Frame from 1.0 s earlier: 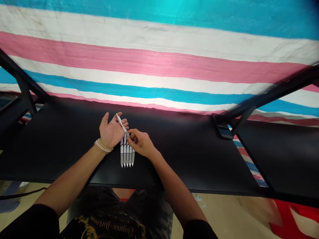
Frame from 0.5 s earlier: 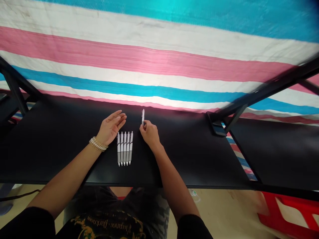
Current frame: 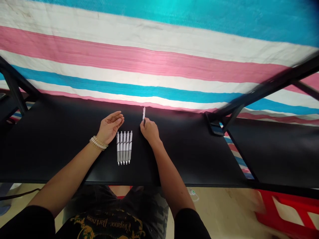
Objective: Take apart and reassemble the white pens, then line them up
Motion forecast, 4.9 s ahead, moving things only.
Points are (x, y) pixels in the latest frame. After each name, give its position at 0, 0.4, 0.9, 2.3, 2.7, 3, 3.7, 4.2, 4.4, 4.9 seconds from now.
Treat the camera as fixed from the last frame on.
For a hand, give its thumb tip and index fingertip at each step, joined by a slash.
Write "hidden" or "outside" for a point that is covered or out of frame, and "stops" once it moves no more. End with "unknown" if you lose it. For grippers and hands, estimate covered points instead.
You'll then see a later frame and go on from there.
white pen with grey grip: (130, 147) (130, 147) (130, 148) (137, 145) (130, 143) (129, 137) (122, 120) stops
left hand: (121, 119)/(120, 112) (121, 119)/(119, 112) (120, 118)/(118, 111) (123, 120)/(121, 114) (128, 124)/(130, 117) (129, 125)/(133, 123) (117, 114)/(118, 114) stops
right hand: (143, 122)/(143, 122) (143, 121)/(144, 121) (130, 135)/(131, 134) (137, 137)/(134, 136) (131, 132)/(130, 131) (129, 129)/(133, 127) (133, 127)/(129, 122) (133, 124)/(129, 121) (133, 124)/(129, 126) (131, 127)/(129, 123)

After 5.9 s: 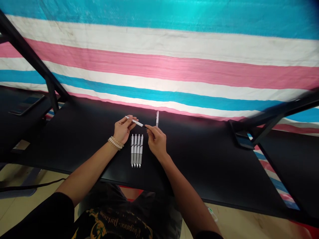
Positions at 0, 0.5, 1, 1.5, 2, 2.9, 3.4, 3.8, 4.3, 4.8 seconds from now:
white pen with grey grip: (139, 123) (138, 122) (140, 124) (141, 124) (140, 124) (140, 123) (139, 125) (138, 125) (126, 131) (126, 130)
left hand: (133, 116)/(133, 117) (129, 115)/(130, 115) (134, 117)/(134, 118) (134, 117)/(135, 118) (133, 117)/(134, 117) (132, 116)/(133, 117) (133, 117)/(133, 117) (133, 116)/(133, 116) (121, 114)/(125, 116) (119, 112)/(127, 115)
right hand: (149, 130)/(145, 126) (151, 129)/(147, 126) (149, 131)/(148, 124) (149, 131)/(148, 126) (148, 131)/(147, 126) (148, 130)/(147, 127) (148, 130)/(145, 131) (146, 131)/(143, 133) (148, 130)/(147, 128) (147, 130)/(146, 130)

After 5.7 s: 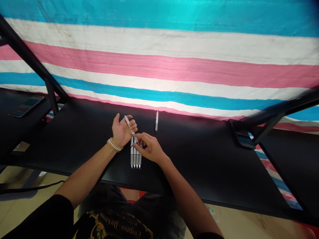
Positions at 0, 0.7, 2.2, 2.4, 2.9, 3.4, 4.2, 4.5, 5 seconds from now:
white pen with grey grip: (131, 129) (151, 125) (155, 120) stops
white pen with grey grip: (140, 153) (140, 153) (148, 145) (148, 140) (141, 126) (139, 124) (141, 125) (140, 124) (136, 121)
left hand: (119, 112)/(131, 118) (136, 122)/(135, 118) (139, 125)/(138, 121) (140, 125)/(140, 120) (133, 118)/(133, 117) (132, 117)/(132, 116) (134, 118)/(134, 117) (132, 117)/(132, 116) (127, 115)/(128, 116)
right hand: (136, 143)/(134, 137) (151, 128)/(151, 125) (146, 144)/(147, 143) (146, 138)/(148, 136) (147, 130)/(143, 131) (148, 129)/(145, 127) (146, 130)/(146, 123) (145, 132)/(145, 125) (150, 130)/(146, 126)

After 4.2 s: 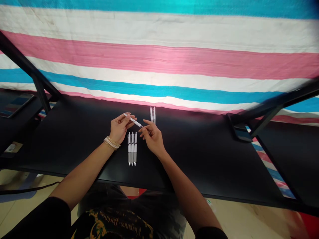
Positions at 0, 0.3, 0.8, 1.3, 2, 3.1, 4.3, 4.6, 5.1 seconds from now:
white pen with grey grip: (137, 123) (136, 122) (132, 119) (137, 124) (138, 123) (136, 122) (122, 129) stops
left hand: (129, 115)/(130, 114) (128, 114)/(129, 113) (123, 112)/(124, 113) (130, 115)/(130, 115) (129, 115)/(129, 115) (128, 114)/(128, 114) (114, 110)/(122, 114) (117, 112)/(121, 114) (114, 110)/(123, 114)
right hand: (143, 127)/(143, 120) (142, 130)/(142, 122) (147, 127)/(143, 123) (145, 130)/(143, 123) (143, 129)/(145, 123) (143, 129)/(143, 128) (141, 130)/(141, 129) (141, 130)/(140, 130) (140, 131)/(139, 131)

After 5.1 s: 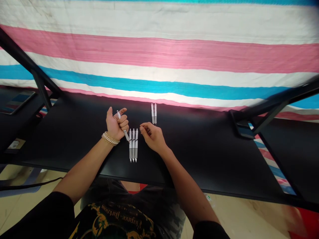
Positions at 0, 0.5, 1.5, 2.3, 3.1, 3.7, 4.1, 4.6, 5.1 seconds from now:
white pen with grey grip: (123, 125) (128, 125) (150, 113) stops
white pen with grey grip: (137, 145) (137, 145) (137, 145) (141, 128) (135, 119) (135, 118) (135, 119) (136, 119) (128, 114)
left hand: (115, 107)/(124, 110) (116, 106)/(127, 112) (133, 117)/(131, 112) (131, 111)/(130, 112) (131, 112)/(130, 112) (130, 111)/(129, 109) (129, 111)/(129, 110) (131, 111)/(130, 110) (122, 108)/(122, 110)
right hand: (141, 127)/(140, 128) (132, 140)/(130, 135) (141, 133)/(140, 134) (142, 130)/(143, 127) (143, 126)/(142, 122) (144, 124)/(142, 120) (142, 126)/(143, 121) (144, 126)/(141, 120) (149, 124)/(145, 119)

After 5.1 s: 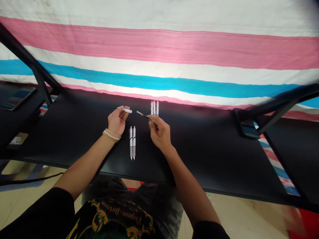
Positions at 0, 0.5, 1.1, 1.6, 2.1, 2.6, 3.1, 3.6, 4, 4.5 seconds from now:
white pen with grey grip: (130, 112) (138, 118) (137, 115) (136, 115) (136, 116) (137, 116) (136, 117) (124, 124) stops
left hand: (123, 106)/(123, 107) (133, 109)/(131, 108) (131, 108)/(129, 108) (131, 108)/(129, 109) (131, 108)/(129, 108) (131, 109)/(130, 109) (132, 109)/(130, 108) (119, 105)/(128, 108) (114, 103)/(127, 106) (117, 104)/(126, 108)
right hand: (151, 122)/(146, 117) (146, 126)/(143, 116) (145, 124)/(147, 118) (144, 123)/(144, 120) (146, 122)/(145, 121) (145, 123)/(144, 120) (144, 124)/(142, 123) (145, 123)/(143, 123) (144, 124)/(143, 125) (136, 134)/(135, 126)

